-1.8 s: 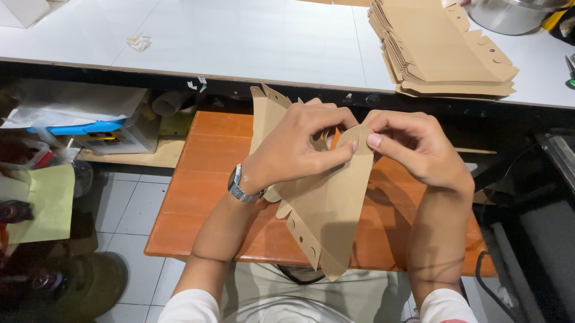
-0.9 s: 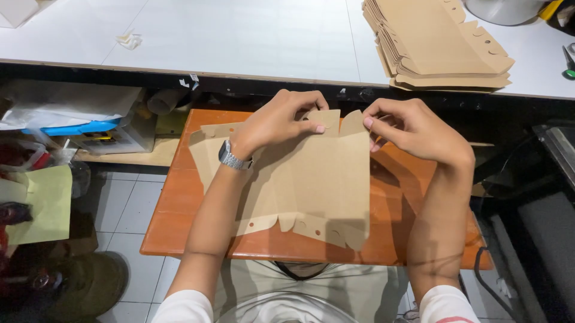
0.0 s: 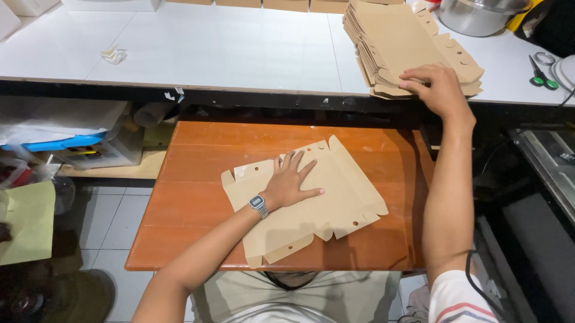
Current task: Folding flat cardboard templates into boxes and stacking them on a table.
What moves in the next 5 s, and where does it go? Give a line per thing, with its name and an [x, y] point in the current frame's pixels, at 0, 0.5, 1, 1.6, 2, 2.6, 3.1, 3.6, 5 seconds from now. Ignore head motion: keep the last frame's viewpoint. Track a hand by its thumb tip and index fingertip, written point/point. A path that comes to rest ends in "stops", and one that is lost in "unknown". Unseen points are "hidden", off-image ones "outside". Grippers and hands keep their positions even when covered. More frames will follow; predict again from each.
brown cardboard box template: [406, 43] [396, 31] [394, 31] [405, 33] [408, 5] [363, 124] [298, 205] [289, 220] [311, 175]
left hand: [323, 190]/[316, 159] [325, 191]/[318, 160] [325, 192]/[318, 160] [398, 113]/[402, 83] [397, 113]/[402, 80] [306, 123]/[323, 114] [269, 184]/[281, 166] [250, 174]/[268, 162] [185, 211]/[190, 204]
right hand: [402, 80]/[401, 75] [415, 62]/[415, 61] [412, 59]/[418, 55] [409, 71]/[401, 65] [448, 15]/[440, 7] [316, 188]/[314, 177] [351, 152]/[353, 138] [349, 172]/[340, 163] [363, 155]/[364, 159]

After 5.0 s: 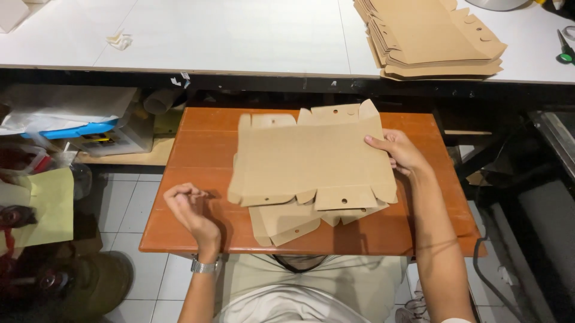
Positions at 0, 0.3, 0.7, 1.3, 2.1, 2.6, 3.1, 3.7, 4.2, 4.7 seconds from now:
brown cardboard box template: [314, 160] [324, 175] [321, 182] [321, 182] [321, 182] [321, 182] hidden hidden hidden hidden
brown cardboard box template: [427, 29] [427, 29] [427, 29] [419, 13] [427, 8] [303, 185] [314, 182] [321, 178] stops
brown cardboard box template: hidden hidden hidden hidden hidden [417, 25] [417, 25] [415, 16] [415, 11] [444, 10]
left hand: [189, 194]/[194, 188] [247, 187]/[241, 174] [256, 194]/[246, 172] [258, 197]/[257, 188] [243, 189]/[245, 184] [207, 175]/[241, 177] [253, 195]/[250, 189] [255, 201]/[255, 185] [259, 204]/[256, 179] [245, 191]/[250, 185]
right hand: [368, 139]/[369, 144] [370, 139]/[369, 148] [384, 114]/[385, 117] [412, 55]/[409, 49] [465, 39]/[459, 37] [397, 186]/[386, 192] [392, 163]/[389, 163] [401, 61]/[404, 55] [419, 18]/[434, 38] outside

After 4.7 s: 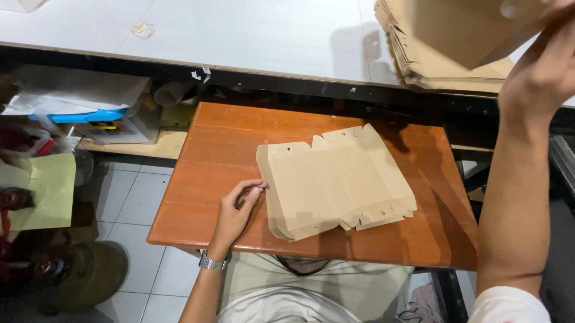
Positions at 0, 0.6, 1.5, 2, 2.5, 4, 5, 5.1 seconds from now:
brown cardboard box template: [476, 27] [329, 200] [335, 191] [325, 181] [331, 180] [331, 180] hidden hidden
brown cardboard box template: hidden [439, 40] [439, 40] [439, 31] [434, 25] [328, 181] [329, 174] [330, 173]
left hand: [258, 190]/[263, 184] [266, 200]/[267, 186] [271, 200]/[268, 212] [267, 192]/[262, 190] [273, 193]/[265, 206] [209, 176]/[261, 175] [263, 198]/[260, 198] [265, 191]/[261, 193]
right hand: [572, 15]/[528, 9] [426, 197]/[414, 200] [413, 81]/[417, 70] [426, 56]/[426, 69] [433, 54]/[438, 56] [418, 195]/[404, 198] [383, 171]/[383, 157] [384, 174]/[385, 162]

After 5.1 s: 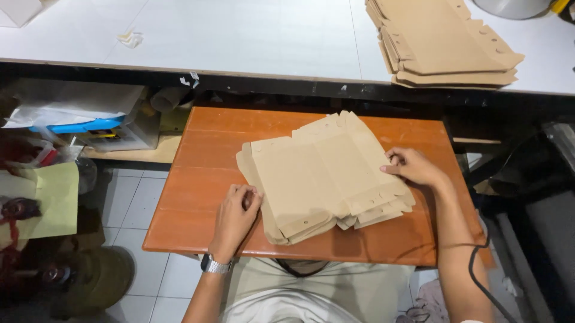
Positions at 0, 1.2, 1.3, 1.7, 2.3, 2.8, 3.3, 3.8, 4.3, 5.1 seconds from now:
brown cardboard box template: [323, 175] [339, 176] [340, 177] [336, 175] [320, 176] [319, 174] [319, 174] [320, 180] [334, 178] [325, 181]
left hand: [259, 195]/[256, 197] [314, 197]/[303, 160] [312, 198]/[300, 160] [294, 187]/[283, 159] [256, 167]/[251, 160] [266, 165]/[254, 153] [254, 164]/[250, 156] [254, 169]/[252, 159] [294, 181]/[285, 149] [253, 177]/[256, 157]
right hand: [383, 172]/[384, 160] [368, 173]/[381, 156] [368, 171]/[380, 154] [371, 172]/[383, 156] [374, 166]/[381, 162] [374, 164]/[384, 166] [373, 165]/[387, 170] [372, 159]/[386, 171] [370, 160]/[383, 166] [400, 106]/[396, 119]

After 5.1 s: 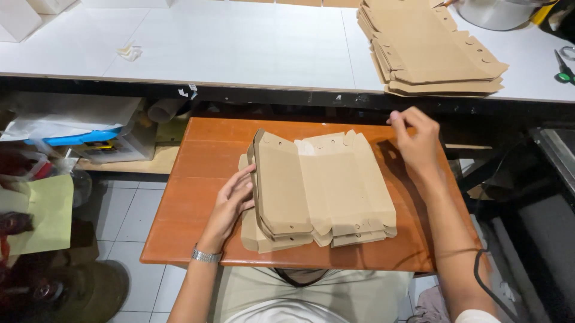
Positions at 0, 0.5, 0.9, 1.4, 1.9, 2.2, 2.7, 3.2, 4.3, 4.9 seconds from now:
brown cardboard box template: [322, 187] [321, 187] [320, 187] [320, 187] [318, 187] [317, 187] [318, 187] [317, 188] [320, 189] [316, 221]
brown cardboard box template: [429, 45] [429, 45] [424, 42] [420, 42] [421, 37] [421, 33] [419, 32] [447, 4] [457, 4] [284, 150]
left hand: [251, 184]/[254, 165] [251, 185]/[253, 171] [250, 185]/[252, 172] [250, 186]/[252, 172] [250, 186]/[251, 173] [251, 186]/[252, 173] [251, 187]/[252, 174] [252, 189]/[253, 175] [254, 191]/[254, 176] [255, 188]/[240, 166]
right hand: [392, 113]/[389, 125] [398, 72]/[403, 70] [403, 63]/[406, 73] [407, 86]/[403, 75] [416, 63]/[417, 69] [430, 65]/[416, 60] [438, 69]/[417, 57] [512, 21]/[510, 10] outside/[524, 1] [350, 183]/[339, 177]

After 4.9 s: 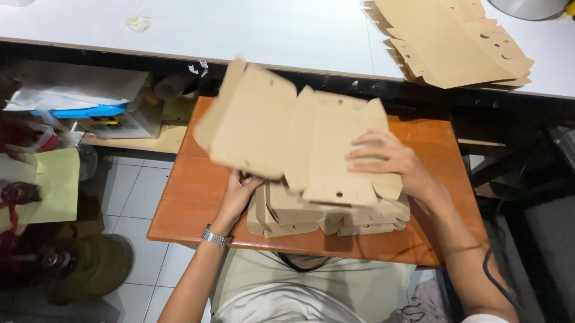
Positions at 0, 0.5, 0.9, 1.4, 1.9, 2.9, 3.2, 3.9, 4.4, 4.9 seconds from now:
brown cardboard box template: [301, 136] [334, 174] [338, 173] [352, 173] [353, 177] [355, 183] [354, 180] [360, 183] [365, 181] [366, 179]
left hand: [264, 174]/[248, 150] [259, 178]/[255, 156] [266, 176]/[267, 160] [275, 185]/[275, 162] [275, 174]/[280, 165] [284, 186]/[281, 166] [282, 187]/[281, 169] [285, 187]/[270, 169] [293, 187]/[284, 168] [284, 181]/[281, 165]
right hand: [365, 174]/[354, 167] [399, 190]/[381, 175] [424, 156]/[407, 152] [304, 180]/[303, 149] [292, 188]/[295, 157] [288, 196]/[290, 166] [288, 199]/[286, 171] [296, 214]/[292, 177] [300, 217]/[294, 179] [301, 213]/[295, 176]

